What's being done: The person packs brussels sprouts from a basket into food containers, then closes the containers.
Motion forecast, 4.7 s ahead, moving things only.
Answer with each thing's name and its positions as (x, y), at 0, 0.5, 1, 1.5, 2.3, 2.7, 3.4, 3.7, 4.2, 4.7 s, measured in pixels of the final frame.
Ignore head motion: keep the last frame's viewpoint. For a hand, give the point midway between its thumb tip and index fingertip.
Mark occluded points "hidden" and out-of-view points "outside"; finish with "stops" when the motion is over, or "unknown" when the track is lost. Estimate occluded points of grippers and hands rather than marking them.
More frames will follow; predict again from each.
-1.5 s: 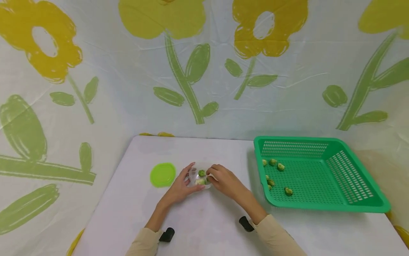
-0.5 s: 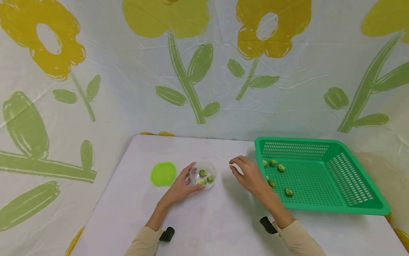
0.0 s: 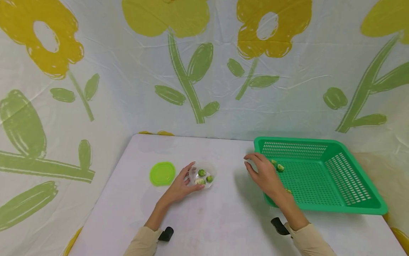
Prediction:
green brussels sprout: hidden hidden hidden hidden (269, 177) (269, 176) (269, 173) (269, 171) (270, 165) (270, 159)
right hand: (247, 162) (261, 161) (270, 165) (269, 170) (266, 181) (265, 180) (267, 178) (269, 174) (271, 168) (270, 162)

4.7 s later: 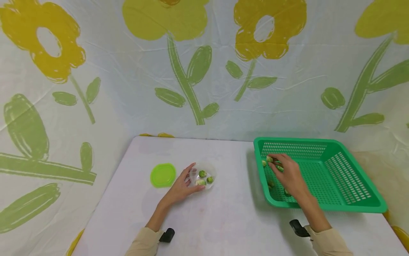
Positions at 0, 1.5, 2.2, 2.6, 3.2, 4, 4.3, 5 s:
green brussels sprout: (270, 159) (232, 158) (216, 164) (208, 168) (201, 172) (197, 175) stops
right hand: (270, 162) (232, 160) (215, 167) (208, 171) (201, 175) stops

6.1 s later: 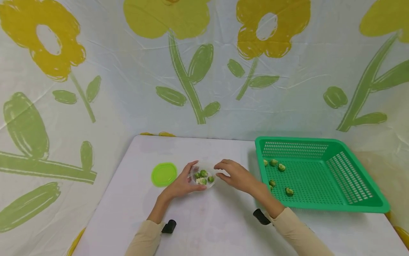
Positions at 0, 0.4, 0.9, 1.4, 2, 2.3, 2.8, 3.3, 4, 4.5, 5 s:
pale brussels sprout: (265, 163) (265, 163) (265, 163) (265, 163) (265, 163) (265, 163) (265, 163) (265, 161) (266, 161) (266, 159) (269, 153)
right hand: (217, 174) (228, 167) (242, 160) (255, 152) (266, 149) (268, 151) (267, 157) (264, 162) (265, 162) (267, 158) (269, 154)

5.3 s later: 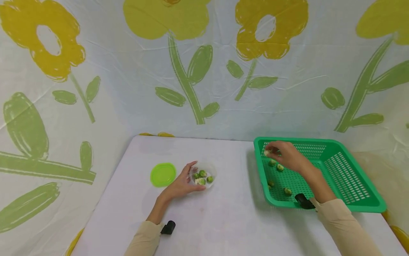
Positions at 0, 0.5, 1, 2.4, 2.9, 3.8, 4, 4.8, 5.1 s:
pale brussels sprout: (267, 153) (262, 154) (254, 157) (221, 163) (211, 169) (207, 173) stops
right hand: (267, 154) (263, 155) (255, 159) (221, 165) (211, 170) (207, 175) (207, 175) (206, 174) (212, 173)

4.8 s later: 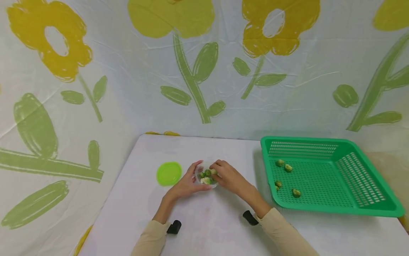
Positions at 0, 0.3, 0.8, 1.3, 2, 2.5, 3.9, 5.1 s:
small dark green brussels sprout: (278, 183) (278, 183) (278, 183) (278, 183) (278, 183) (278, 183) (279, 180) (276, 165)
right hand: (212, 174) (217, 173) (230, 166) (250, 162) (273, 162) (278, 171) (277, 184) (276, 167)

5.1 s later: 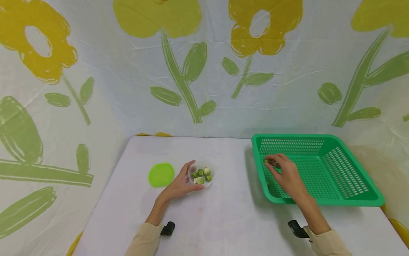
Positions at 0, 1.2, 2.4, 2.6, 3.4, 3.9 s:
small dark green brussels sprout: (267, 161) (234, 161) (207, 171) (205, 172) (201, 173) (201, 174)
right hand: (267, 164) (233, 164) (205, 173) (204, 174) (202, 176) (202, 177)

